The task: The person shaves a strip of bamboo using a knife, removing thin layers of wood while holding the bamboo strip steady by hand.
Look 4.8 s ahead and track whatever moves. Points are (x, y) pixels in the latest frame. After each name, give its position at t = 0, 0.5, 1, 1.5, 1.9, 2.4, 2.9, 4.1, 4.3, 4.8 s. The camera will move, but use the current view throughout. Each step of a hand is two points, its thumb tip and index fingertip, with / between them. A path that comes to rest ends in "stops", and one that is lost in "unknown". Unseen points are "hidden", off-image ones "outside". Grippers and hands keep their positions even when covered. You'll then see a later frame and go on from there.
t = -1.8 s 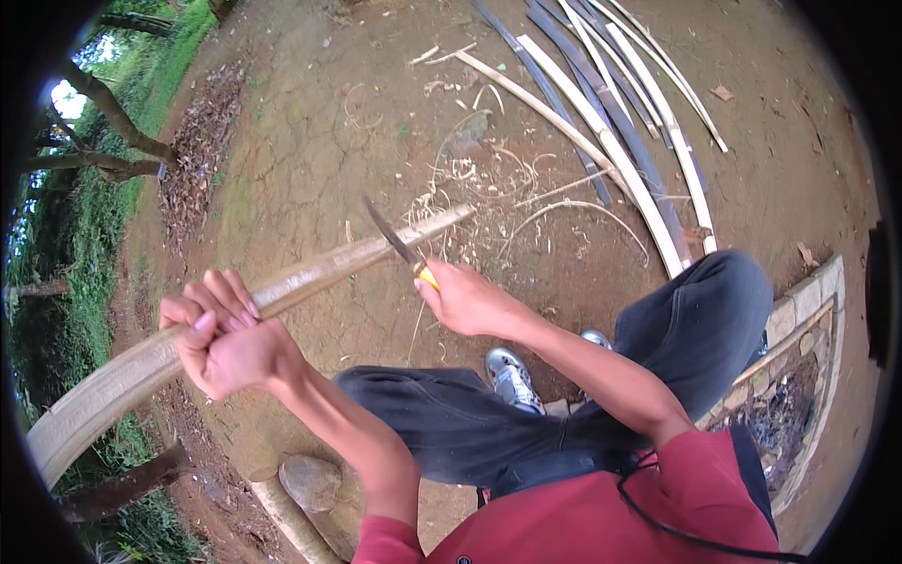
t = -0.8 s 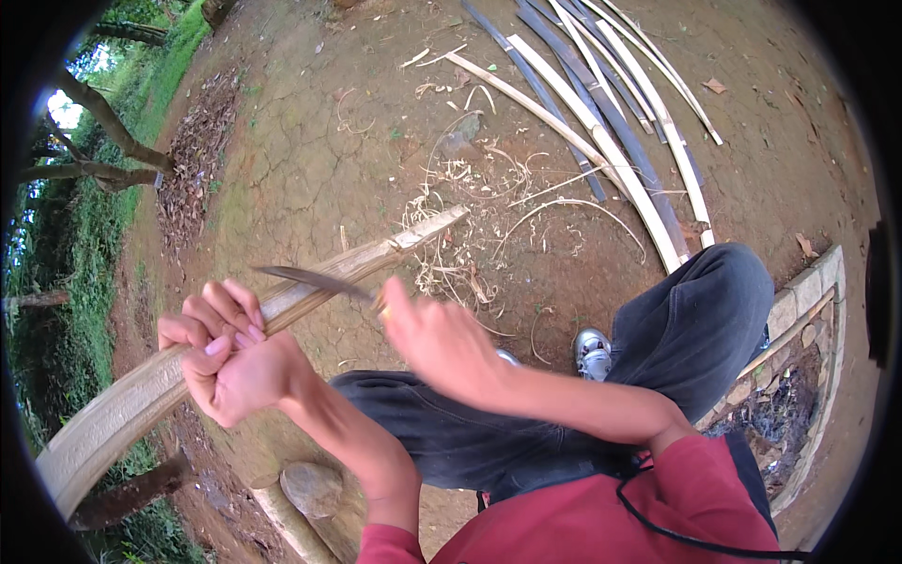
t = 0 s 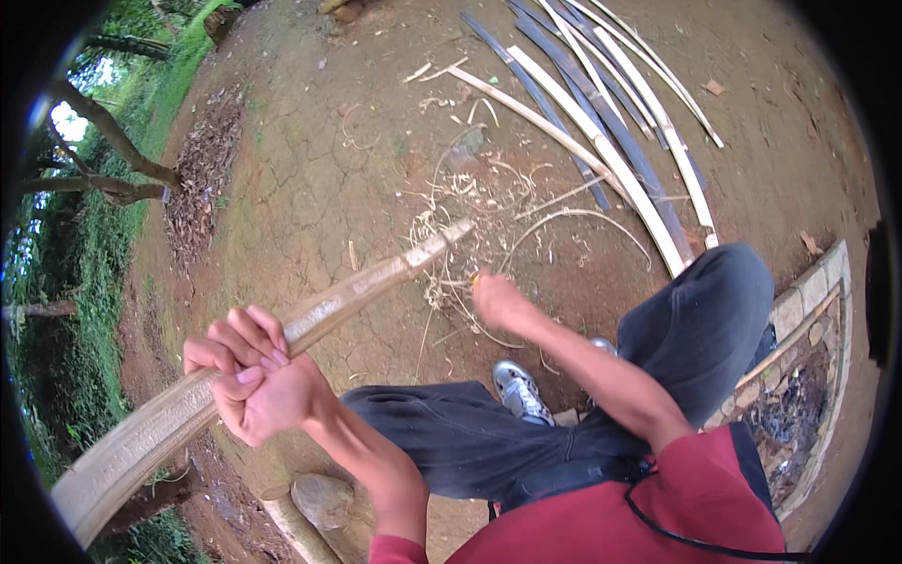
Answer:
wide pale bamboo strip: (303, 324) (300, 307) (293, 322) (278, 322) (277, 324) (279, 328) (281, 322) stops
knife with yellow handle: (464, 282) (391, 289) (392, 288) (401, 274) (395, 276) (393, 290) (386, 279) (395, 277) (361, 314) (394, 289)
left hand: (247, 369)/(231, 376) (226, 352)/(217, 366) (227, 357)/(221, 374) (219, 351)/(217, 368) (213, 348)/(212, 364) (216, 354)/(218, 373) (219, 347)/(217, 365) (220, 345)/(218, 363) (224, 353)/(221, 372) (222, 349)/(214, 362)
right hand: (473, 277)/(484, 273) (417, 316)/(425, 301) (418, 317)/(427, 300) (425, 308)/(432, 297) (418, 300)/(424, 290) (416, 315)/(424, 308) (406, 314)/(416, 302) (410, 311)/(421, 307) (406, 334)/(413, 321) (415, 317)/(423, 308)

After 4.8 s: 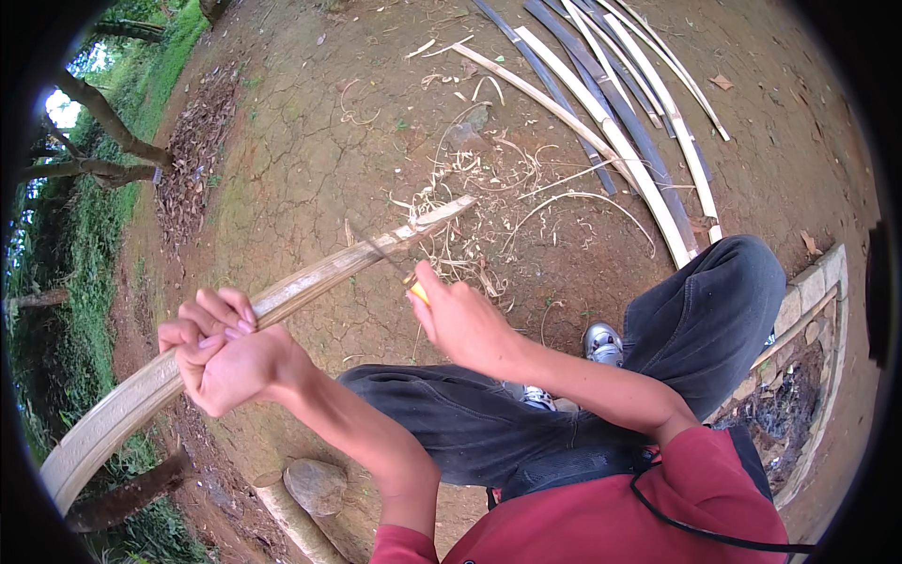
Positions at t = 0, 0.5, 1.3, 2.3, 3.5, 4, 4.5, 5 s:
wide pale bamboo strip: (279, 299) (279, 300) (274, 315) (261, 281) (247, 267) (248, 254) (256, 251) (259, 263)
knife with yellow handle: (396, 266) (415, 253) (399, 278) (458, 232) (451, 250) (470, 251) (476, 259) (447, 258)
left hand: (209, 334)/(200, 350) (206, 334)/(201, 354) (199, 346)/(197, 366) (181, 290)/(174, 312) (150, 269)/(143, 296) (149, 262)/(141, 286) (149, 257)/(140, 285) (147, 267)/(140, 290)
right hand: (419, 297)/(427, 288) (428, 277)/(436, 272) (417, 310)/(429, 294) (479, 248)/(483, 244) (456, 279)/(458, 284) (484, 271)/(485, 265) (494, 269)/(499, 263) (448, 273)/(453, 266)

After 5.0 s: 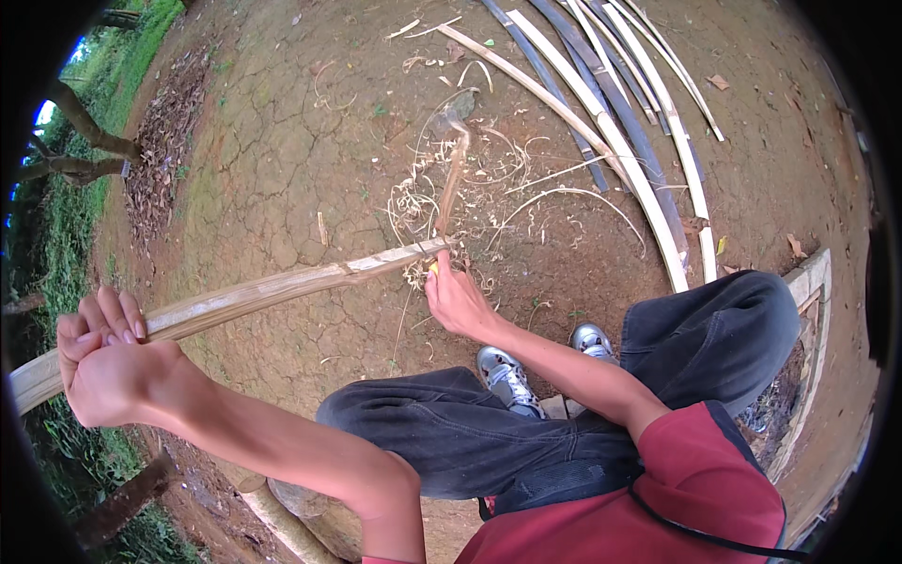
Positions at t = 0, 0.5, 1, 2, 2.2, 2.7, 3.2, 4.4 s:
wide pale bamboo strip: (223, 306) (257, 282) (253, 307) (216, 307) (223, 326) (206, 356) (265, 383) (250, 375)
knife with yellow handle: (431, 259) (461, 242) (469, 257) (476, 222) (445, 201) (407, 241) (430, 276) (428, 273)
left hand: (94, 331)/(91, 361) (71, 337)/(81, 346) (54, 385)/(86, 357) (98, 377)/(86, 369) (98, 380)/(81, 333) (61, 439)/(104, 373) unknown
right hand: (433, 276)/(437, 268) (463, 269)/(464, 277) (484, 270)/(489, 266) (479, 245)/(482, 255) (456, 232)/(459, 236) (434, 281)/(443, 274) (451, 298)/(456, 292) (445, 284)/(448, 272)

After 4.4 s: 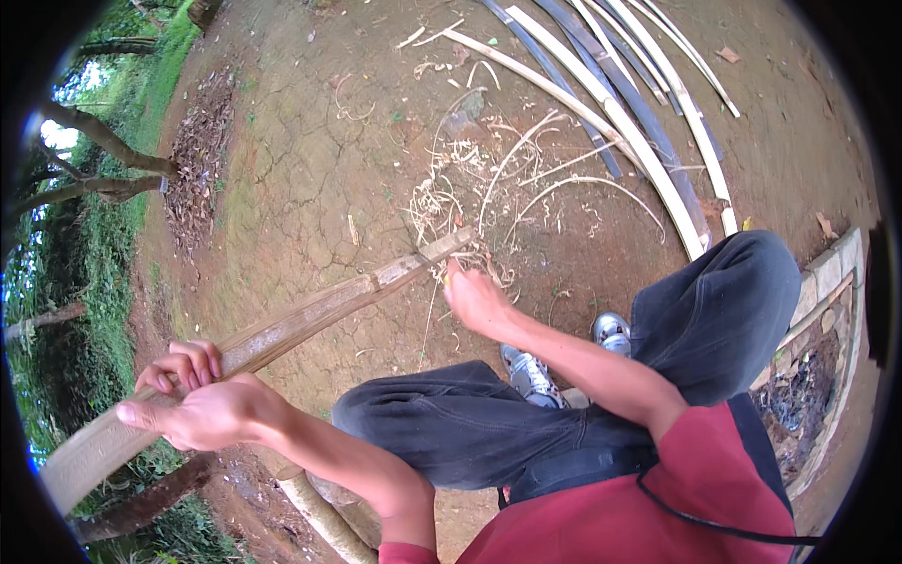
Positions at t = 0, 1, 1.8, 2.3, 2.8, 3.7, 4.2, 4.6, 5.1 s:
wide pale bamboo strip: (261, 343) (256, 347) (246, 350) (245, 346) (250, 358) (233, 345) (245, 353) (240, 344) (232, 348)
knife with yellow handle: (438, 266) (444, 257) (425, 261) (442, 258) (446, 260) (439, 255) (452, 254) (431, 252) (457, 250)
left hand: (117, 418)/(166, 384) (120, 424)/(167, 385) (125, 406)/(169, 380) (124, 408)/(173, 383) (128, 424)/(174, 394) (121, 402)/(168, 372) (127, 411)/(177, 385) (125, 397)/(167, 370) (127, 404)/(171, 377)
right hand: (453, 276)/(457, 265) (456, 273)/(463, 264) (440, 286)/(443, 290) (452, 273)/(459, 264) (461, 276)/(468, 273) (455, 279)/(461, 272) (460, 265)/(468, 261) (438, 281)/(444, 284) (478, 270)/(480, 263)

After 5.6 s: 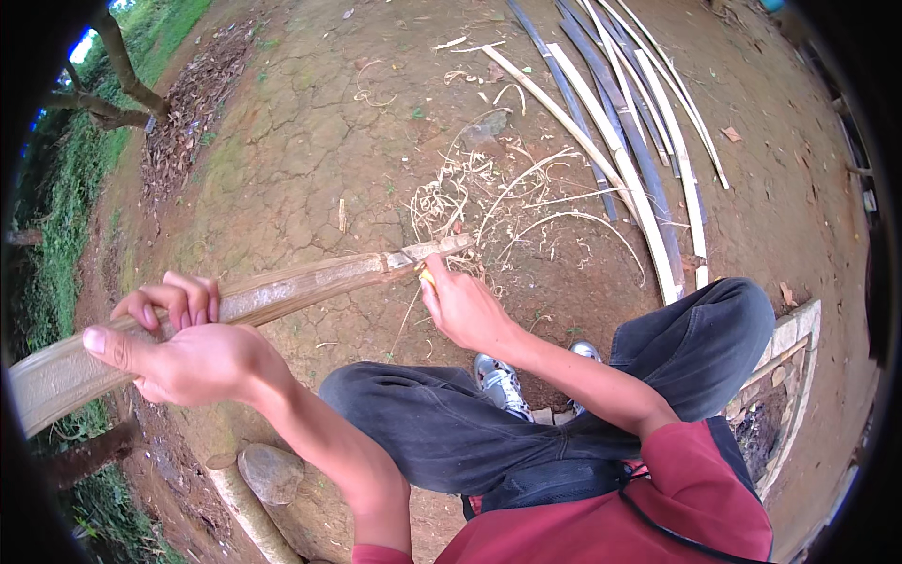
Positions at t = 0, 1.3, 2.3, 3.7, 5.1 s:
wide pale bamboo strip: (258, 299) (298, 249) (325, 198) (323, 209) (324, 207)
knife with yellow handle: (417, 265) (465, 243) stops
left hand: (85, 337)/(150, 319) (77, 269)/(162, 281) (99, 148)/(184, 199) (96, 158)/(178, 195) (108, 145)/(180, 208)
right hand: (435, 281)/(442, 274) (470, 262)/(475, 255) (469, 262)/(471, 266) stops

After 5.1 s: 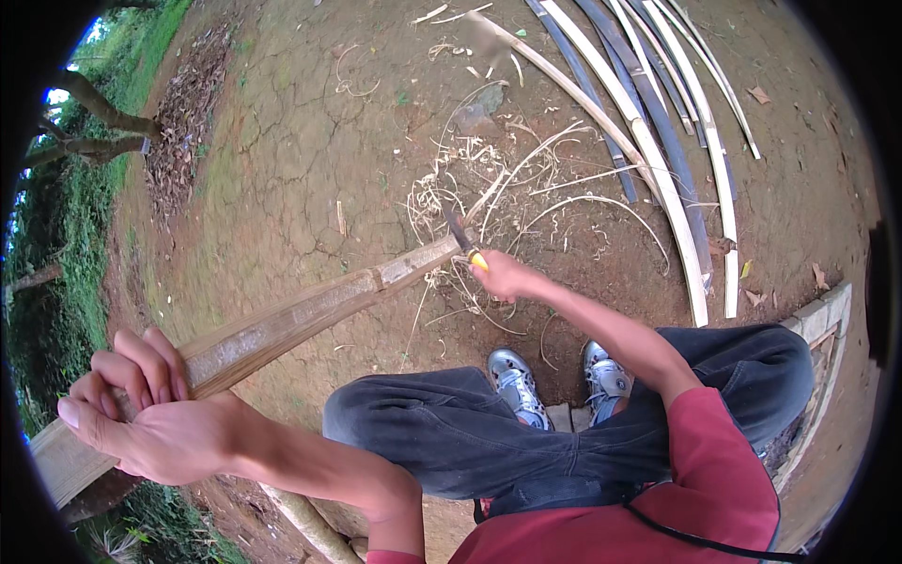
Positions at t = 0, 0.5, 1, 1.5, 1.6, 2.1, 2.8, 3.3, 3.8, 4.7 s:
wide pale bamboo strip: (247, 344) (237, 360) (233, 369) (234, 373) (235, 365) (237, 362) (235, 342) (243, 328) (238, 331) (225, 404)
knife with yellow handle: (465, 243) (475, 242) (482, 242) (477, 243) (493, 243) (441, 239) (487, 253) (479, 247) (487, 226) (393, 299)
left hand: (61, 404)/(130, 414) (65, 428)/(133, 428) (76, 431)/(143, 432) (75, 429)/(140, 431) (68, 428)/(131, 423) (68, 422)/(136, 422) (63, 393)/(123, 393) (66, 367)/(113, 393) (57, 387)/(121, 402) (107, 453)/(172, 437)
right hand: (475, 268)/(479, 272) (483, 266)/(489, 269) (499, 263)/(504, 267) (492, 254)/(497, 245) (507, 247)/(512, 241) (458, 263)/(462, 262) (503, 264)/(511, 259) (491, 260)/(496, 262) (489, 244)/(498, 247) (429, 331)/(438, 313)

